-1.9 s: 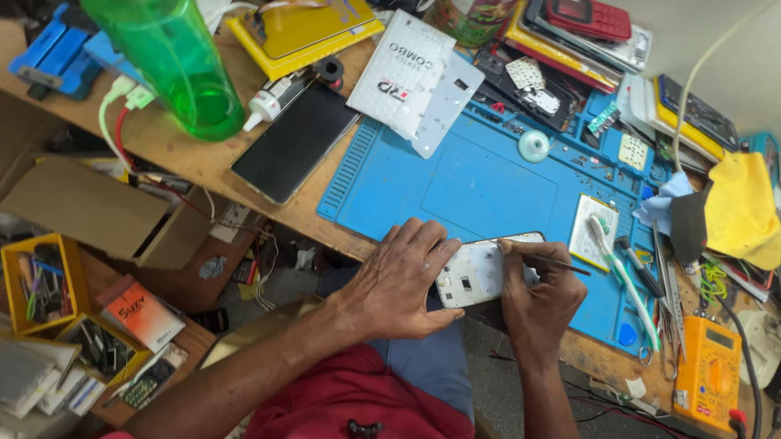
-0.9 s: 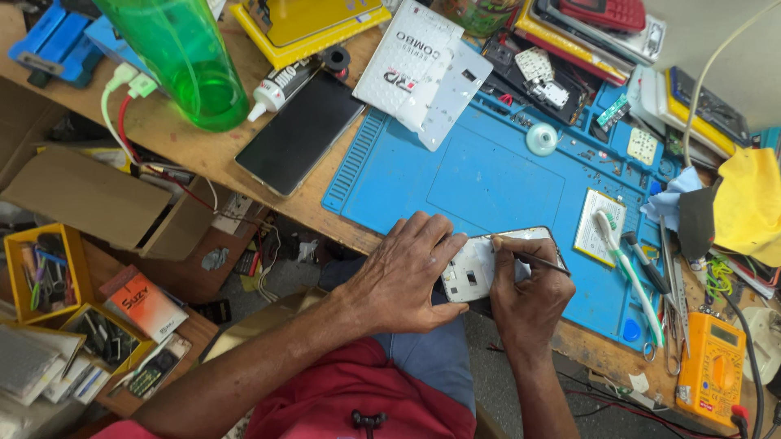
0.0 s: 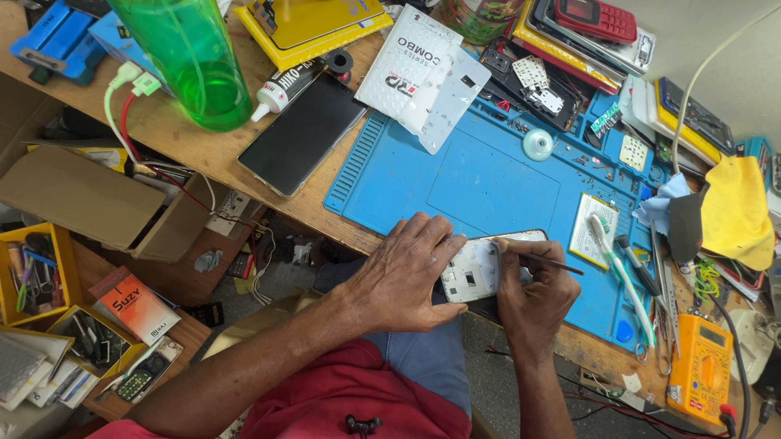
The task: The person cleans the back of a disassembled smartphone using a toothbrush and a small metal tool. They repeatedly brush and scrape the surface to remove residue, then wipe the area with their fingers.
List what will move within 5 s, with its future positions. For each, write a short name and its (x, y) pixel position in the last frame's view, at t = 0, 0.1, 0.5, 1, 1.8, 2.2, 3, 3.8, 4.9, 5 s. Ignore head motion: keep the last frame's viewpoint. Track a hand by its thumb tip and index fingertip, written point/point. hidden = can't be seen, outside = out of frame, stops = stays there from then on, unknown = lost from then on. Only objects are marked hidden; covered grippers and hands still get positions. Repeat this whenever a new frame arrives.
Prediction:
thin metal scraping tool: (539, 257) (537, 256) (529, 245) (493, 237) (488, 240) (523, 225) (549, 228) (569, 225) (585, 228) (585, 230)
left hand: (457, 311)/(459, 241) (457, 310)/(458, 240) (456, 310)/(459, 240) (453, 311)/(462, 209) (460, 313)/(458, 202) (459, 310)/(459, 204) (459, 310)/(458, 240) stops
right hand: (504, 243)/(513, 247) (500, 244)/(508, 246) (503, 234)/(512, 235) (499, 234)/(500, 230) (480, 237)/(483, 235) (491, 233)/(496, 234) (508, 226)/(516, 231) (538, 225)/(538, 227) (555, 226)/(563, 228) (560, 226)/(563, 229)

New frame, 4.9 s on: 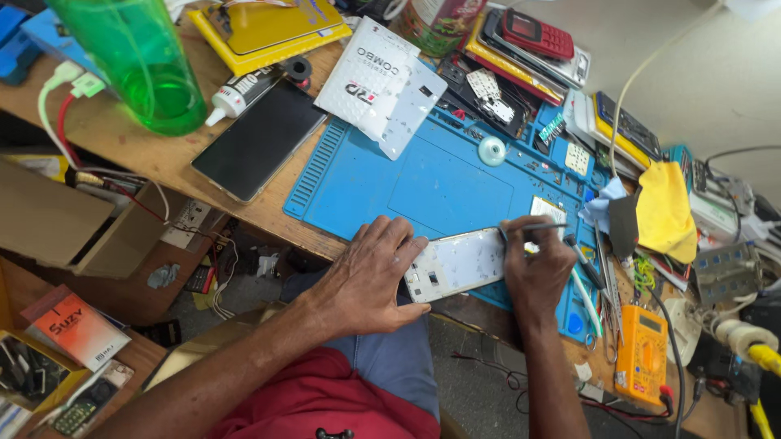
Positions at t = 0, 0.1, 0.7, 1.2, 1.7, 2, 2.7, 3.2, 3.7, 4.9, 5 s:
thin metal scraping tool: (535, 227) (534, 229) (531, 247) (527, 246) (515, 256) (513, 260) (514, 256) (518, 255) (515, 254) (500, 226) (482, 235)
right hand: (508, 226)/(515, 227) (513, 226)/(516, 228) (496, 237)/(503, 241) (492, 234)/(501, 238) (481, 240)/(489, 244) (484, 244)/(490, 246) (481, 242)/(488, 246) (486, 240)/(494, 245) (481, 239)/(488, 243) (474, 227)/(477, 228) (475, 225)/(475, 222)

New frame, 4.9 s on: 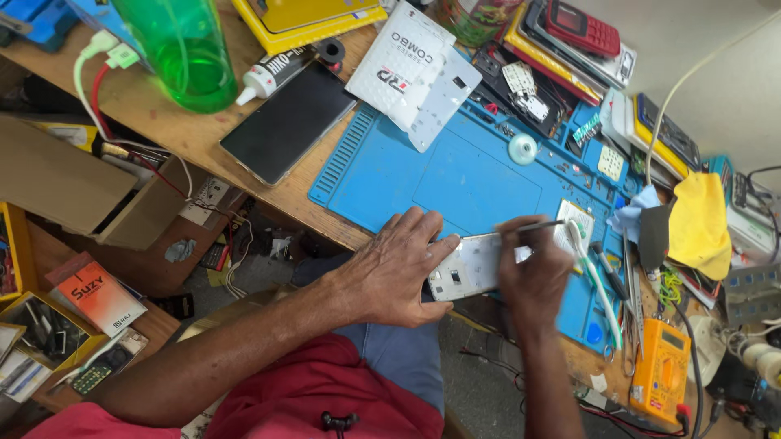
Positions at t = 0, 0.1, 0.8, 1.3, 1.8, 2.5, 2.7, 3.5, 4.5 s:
white disassembled smartphone frame: (481, 265) (482, 267) (475, 263) (483, 273) (525, 262) outside stops
thin metal scraping tool: (528, 228) (508, 235) (540, 230) (575, 230) (563, 275) stops
green and white toothbrush: (599, 282) (599, 282) (599, 282) (599, 282) (616, 282) (568, 208) (452, 198) (262, 55) (551, 208)
left hand: (441, 308)/(451, 239) (440, 307)/(450, 237) (439, 306)/(449, 239) (438, 313)/(449, 244) (414, 265)/(448, 198) (242, 1)/outside (257, 35)/outside outside (362, 227)/(379, 190)
right hand: (501, 227)/(504, 228) (502, 225)/(503, 222) (525, 224)/(528, 226) (554, 220)/(561, 225) (598, 290)/(606, 281) (552, 198)/(546, 168) (439, 160)/(439, 106) outside (502, 184)/(503, 158)

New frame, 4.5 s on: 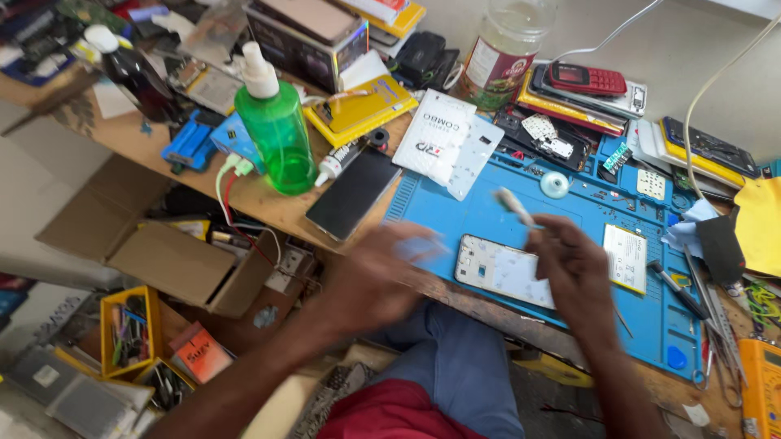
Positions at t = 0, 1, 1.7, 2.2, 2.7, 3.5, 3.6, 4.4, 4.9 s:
white disassembled smartphone frame: (510, 272) (511, 287) (512, 290) (512, 288) (515, 288) (515, 289) (524, 291) (515, 287) (515, 289)
green and white toothbrush: (547, 244) (545, 265) (579, 274) (597, 285) (599, 284) (636, 311) (667, 318) (654, 341) (639, 326)
left hand: (415, 279)/(424, 249) (466, 306)/(497, 294) (465, 314)/(494, 299) (463, 306)/(493, 294) (463, 310)/(493, 294) (465, 307)/(495, 296) (472, 308)/(504, 294) (481, 309)/(486, 240) (481, 313)/(485, 244)
right hand: (527, 236)/(524, 216) (523, 264)/(511, 252) (549, 276)/(535, 261) (557, 285)/(549, 274) (577, 293)/(572, 283) (610, 312)/(607, 300) (608, 309)/(604, 295) (610, 347)/(602, 329) (609, 339)/(601, 323)

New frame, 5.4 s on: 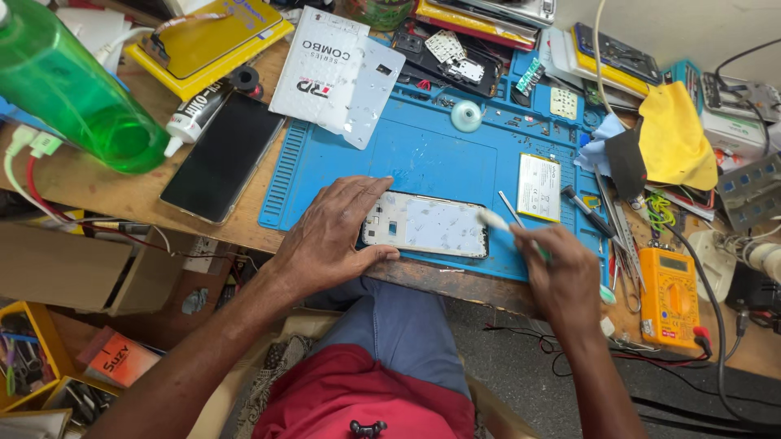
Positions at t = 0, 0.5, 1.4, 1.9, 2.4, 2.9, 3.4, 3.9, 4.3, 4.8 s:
white disassembled smartphone frame: (426, 224) (423, 226) (419, 219) (423, 223) (411, 227) (415, 224) (418, 224) (406, 229) (421, 229) (421, 231)
green and white toothbrush: (545, 256) (521, 298) (525, 292) (445, 290) (414, 246) (413, 270) (448, 273) (425, 225) (427, 209) (437, 202)
left hand: (395, 258)/(386, 178) (391, 263)/(380, 178) (381, 258)/(377, 171) (366, 256)/(385, 176) (361, 259)/(373, 159) (360, 253)/(371, 152) (362, 254)/(372, 156) (366, 264)/(356, 145) (382, 255)/(387, 228) (381, 248)/(388, 229)
right hand: (522, 246)/(514, 231) (500, 280)/(491, 261) (507, 275)/(496, 258) (435, 268)/(419, 252) (413, 229)/(401, 216) (411, 241)/(393, 231) (444, 257)/(427, 241) (415, 202)/(404, 193) (421, 195)/(406, 184) (424, 186)/(414, 180)

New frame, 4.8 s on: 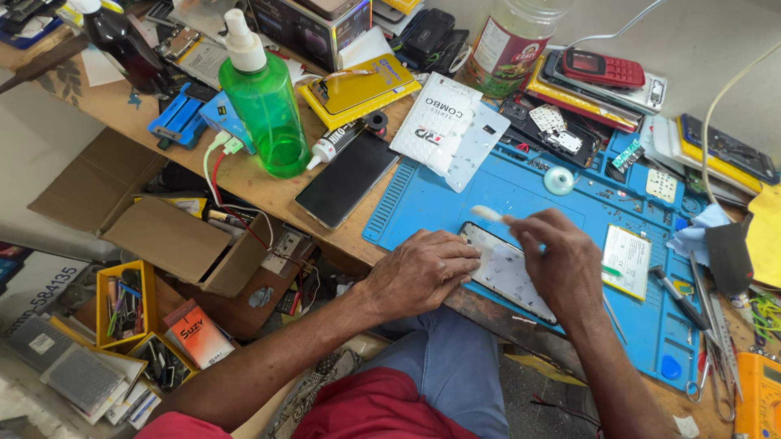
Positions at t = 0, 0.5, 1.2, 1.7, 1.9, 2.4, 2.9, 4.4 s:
thin metal scraping tool: (614, 321) (614, 321) (614, 321) (614, 321) (627, 266) (520, 197) (500, 193) (489, 190)
green and white toothbrush: (545, 241) (540, 248) (682, 278) (678, 307) (650, 278) stops
left hand: (468, 280)/(477, 265) (467, 277)/(475, 262) (459, 278)/(476, 246) (458, 285)/(467, 190) (460, 284)/(467, 190) (471, 282)/(467, 250) stops
right hand: (517, 234)/(508, 227) (517, 239)/(508, 230) (651, 279)/(652, 256) (623, 320)/(625, 274) (620, 306)/(637, 257) (498, 222)/(502, 214) (487, 223)/(494, 218) (486, 219)/(491, 215)

